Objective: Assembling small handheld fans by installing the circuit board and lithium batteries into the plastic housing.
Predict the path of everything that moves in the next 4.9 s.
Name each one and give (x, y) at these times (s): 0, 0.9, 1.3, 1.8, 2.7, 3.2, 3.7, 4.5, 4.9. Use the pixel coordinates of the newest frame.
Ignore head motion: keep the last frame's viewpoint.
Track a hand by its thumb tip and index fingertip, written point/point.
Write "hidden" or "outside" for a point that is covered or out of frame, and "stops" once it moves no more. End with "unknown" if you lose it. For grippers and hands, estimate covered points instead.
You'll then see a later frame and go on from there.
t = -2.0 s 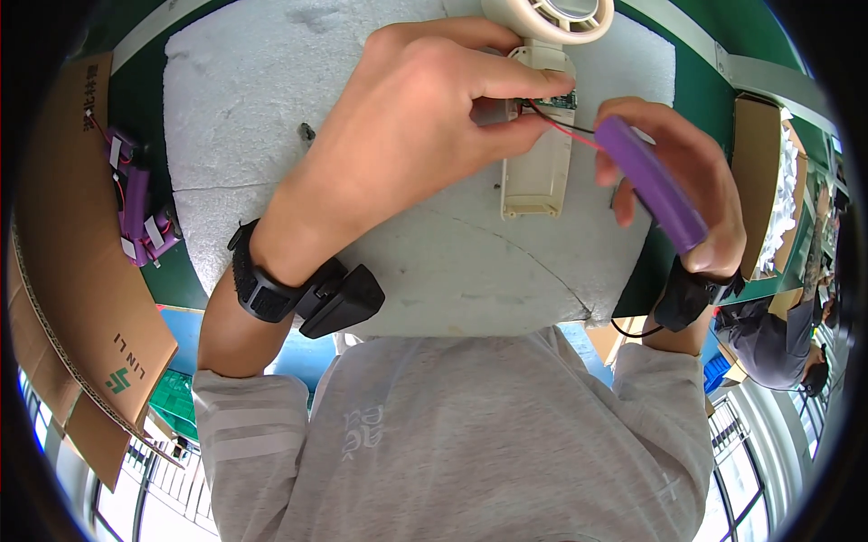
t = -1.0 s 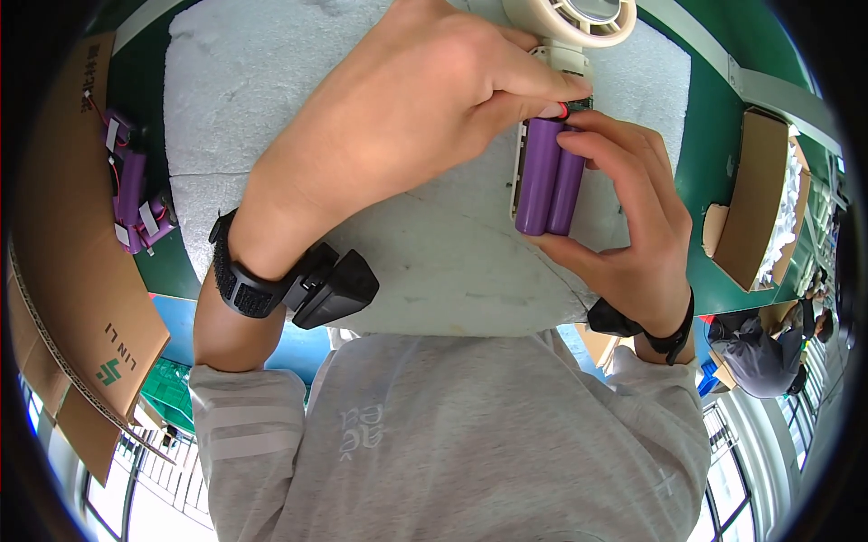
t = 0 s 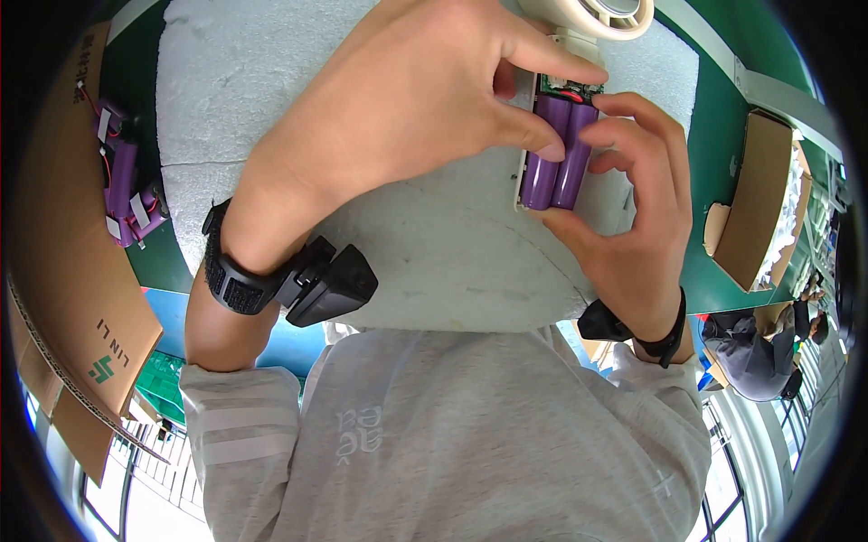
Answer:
cream handheld fan housing: (570, 75) (580, 90) hidden hidden hidden hidden hidden hidden hidden
cream handheld fan housing: hidden hidden hidden hidden hidden (668, 63) (625, 101) (609, 95) (613, 110)
purple battery pack: (111, 122) (111, 122) (111, 122) (259, 47) (589, 66) (595, 68) (621, 126) (587, 149) (642, 127)
left hand: (559, 137)/(602, 73) (552, 142)/(605, 84) outside (145, 68)/(123, 55) unknown
right hand: (545, 200)/(585, 131) (553, 191)/(590, 124) (618, 77)/(639, 33) (610, 77)/(620, 56) (618, 77)/(614, 62) (592, 87)/(606, 61) (602, 127)/(637, 102) (573, 144)/(599, 135) (615, 121)/(649, 109)

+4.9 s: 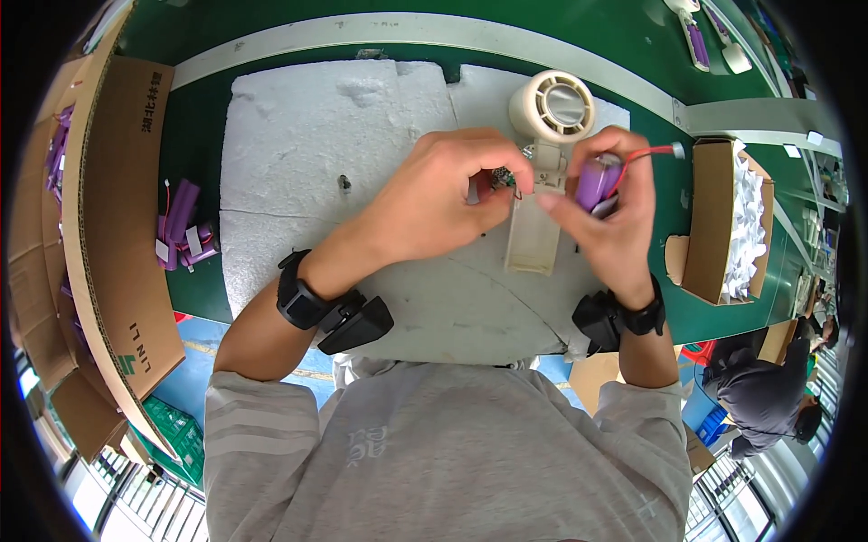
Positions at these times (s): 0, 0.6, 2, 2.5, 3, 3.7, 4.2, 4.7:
cream handheld fan housing: (545, 163) (545, 163) (545, 163) (545, 163) (545, 163) (545, 163) (539, 182) (537, 172)
purple battery pack: (597, 184) hidden (563, 231) (564, 234) (565, 236) (566, 240) (561, 237) (556, 234)
small green circuit board: (505, 179) (505, 183) (517, 175) (520, 178) (525, 175) (527, 179) (541, 170) (549, 175)
left hand: (498, 197)/(519, 187) (526, 214)/(529, 197) (508, 203)/(532, 168) (513, 199)/(532, 166) (513, 191)/(532, 163) (513, 198)/(535, 167) (509, 190)/(545, 149) (506, 181)/(537, 159)
right hand: (552, 179)/(576, 164) (543, 204)/(549, 206) (530, 207)/(535, 196) (536, 204)/(538, 197) (538, 204)/(540, 200) (540, 205)/(540, 203) (541, 191)/(549, 167) (540, 185)/(557, 149)

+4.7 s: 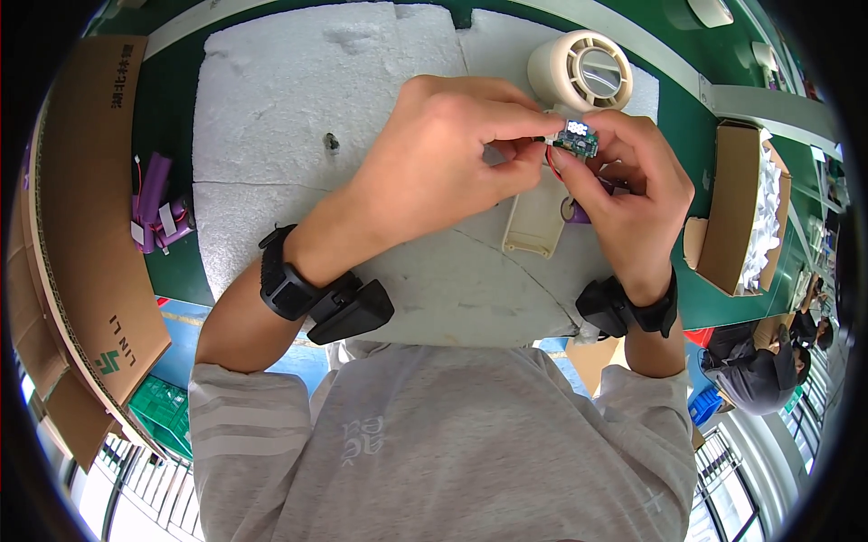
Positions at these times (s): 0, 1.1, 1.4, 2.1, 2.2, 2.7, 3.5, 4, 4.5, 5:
cream handheld fan housing: (562, 135) (558, 135) (556, 137) (558, 149) (555, 148) (539, 119) (536, 108) stops
purple battery pack: (583, 209) (590, 215) (590, 215) (590, 215) (590, 215) (587, 167) (582, 166) (588, 168) (591, 168) (597, 167)
small green circuit board: (574, 140) (557, 152) (559, 148) (557, 159) (561, 159) (537, 122) (533, 122) (540, 127) (533, 124) (533, 120)
left hand: (523, 143)/(562, 121) (517, 170)/(554, 127) (522, 169)/(552, 127) (535, 155)/(571, 143) (533, 153)/(570, 140) (507, 137)/(554, 113) (512, 136)/(551, 113) (507, 139)/(555, 115) (506, 135)/(547, 113) (504, 136)/(542, 108)
right hand: (561, 150)/(585, 112) (561, 165)/(578, 147) (569, 163)/(582, 147) (564, 189)/(582, 146) (567, 205)/(583, 154) (610, 193)/(621, 171) (614, 191)/(617, 179) (605, 191)/(611, 187) (624, 180)/(630, 176) (679, 187)/(705, 127)

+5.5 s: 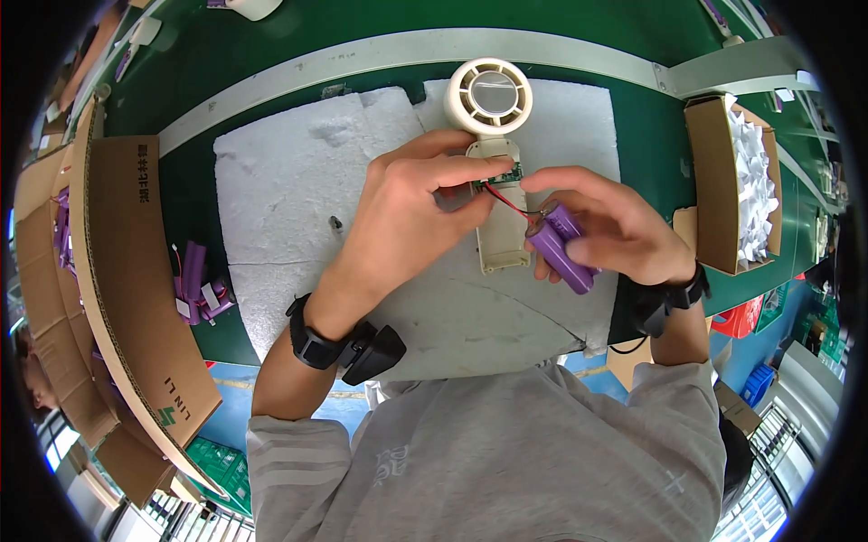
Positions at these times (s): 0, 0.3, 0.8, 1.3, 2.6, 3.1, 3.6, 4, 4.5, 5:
cream handheld fan housing: (496, 160) (501, 158) (492, 163) (479, 165) (474, 184) (479, 162) outside stops
purple battery pack: (563, 248) (565, 250) (510, 243) (503, 233) (492, 251) (500, 238) outside stops
small green circuit board: (500, 175) (505, 175) (504, 177) (507, 174) (504, 189) (516, 163) hidden hidden hidden hidden
purple battery pack: (193, 271) (193, 271) (193, 271) (193, 271) (193, 271) (193, 271) (193, 271) (187, 244) (499, 151) (528, 156)
left hand: (477, 194)/(503, 159) (485, 201)/(506, 165) (481, 192)/(503, 166) (486, 188)/(506, 165) (501, 233)/(520, 175) (493, 195)/(506, 139) (237, 195)/(222, 156) (202, 247)/(191, 209) (452, 75)/(476, 74) (543, 171)/(538, 134)
right hand: (569, 289)/(524, 195) (581, 321)/(528, 203) (524, 281)/(511, 205) (519, 275)/(515, 227) (515, 207)/(519, 178) (534, 237)/(520, 175) (526, 158)/(520, 121) (520, 151)/(519, 131) (517, 178)/(516, 126) (529, 178)/(534, 131)

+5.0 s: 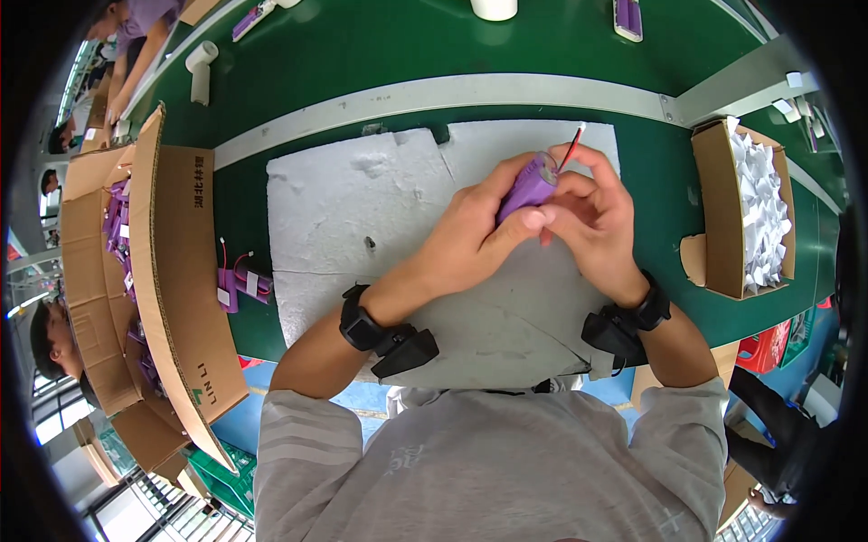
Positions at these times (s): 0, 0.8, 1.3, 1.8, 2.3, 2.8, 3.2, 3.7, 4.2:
purple battery pack: (528, 190) (531, 198) (531, 195) (530, 192) (529, 196) (531, 200) (454, 155) (564, 202) (553, 194)
cream handheld fan housing: (201, 69) (201, 69) (201, 69) (201, 69) (201, 69) (201, 69) (201, 69) (201, 69) (286, 29)
left hand: (542, 203)/(544, 170) (542, 204)/(543, 178) (535, 200)/(541, 180) (533, 194)/(539, 180) (549, 218)/(537, 170) (544, 222)/(537, 178) (445, 146)/(470, 125) (533, 197)/(520, 120) (300, 42)/(286, 47)
right hand: (534, 209)/(540, 167) (540, 222)/(529, 234) (539, 221)/(533, 237) (542, 216)/(532, 234) (540, 219)/(531, 229) (542, 225)/(540, 234) (697, 139)/(687, 121) (526, 228)/(529, 171) (521, 206)/(533, 163)

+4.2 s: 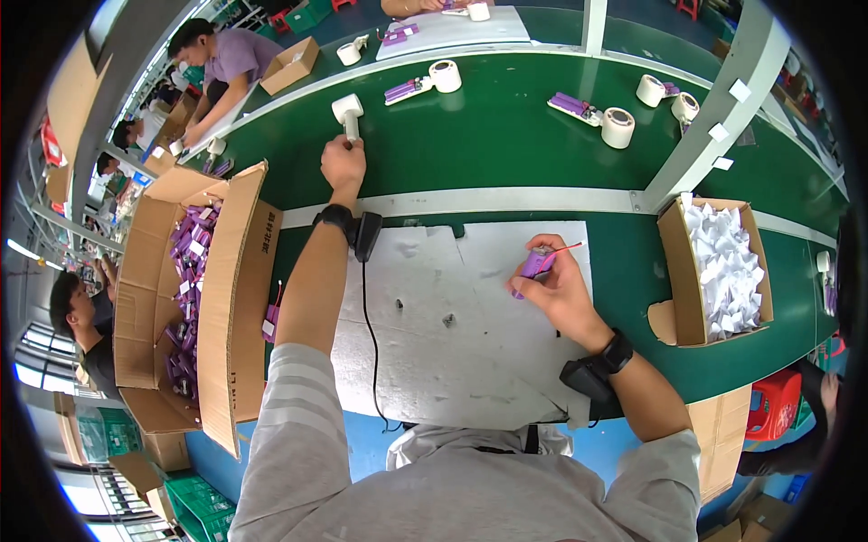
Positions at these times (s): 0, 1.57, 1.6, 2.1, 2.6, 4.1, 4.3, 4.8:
purple battery pack: (534, 268) (544, 301) (542, 301) (545, 297) (540, 303) (549, 305) (545, 308) (558, 291)
cream handheld fan housing: (350, 121) (474, 260) (474, 260) (472, 263) (469, 265) (463, 269) stops
left hand: (363, 138)/(352, 139) (508, 298)/(509, 285) (508, 298)/(509, 285) (511, 297)/(511, 283) (504, 298)/(508, 285) (506, 311)/(509, 267) (504, 310)/(510, 259) (506, 311)/(513, 257)
right hand: (514, 281)/(525, 249) (522, 301)/(521, 284) (522, 301)/(522, 285) (530, 293)/(530, 282) (522, 301)/(520, 286) (522, 304)/(510, 279) (523, 299)/(512, 284) (530, 294)/(526, 275)

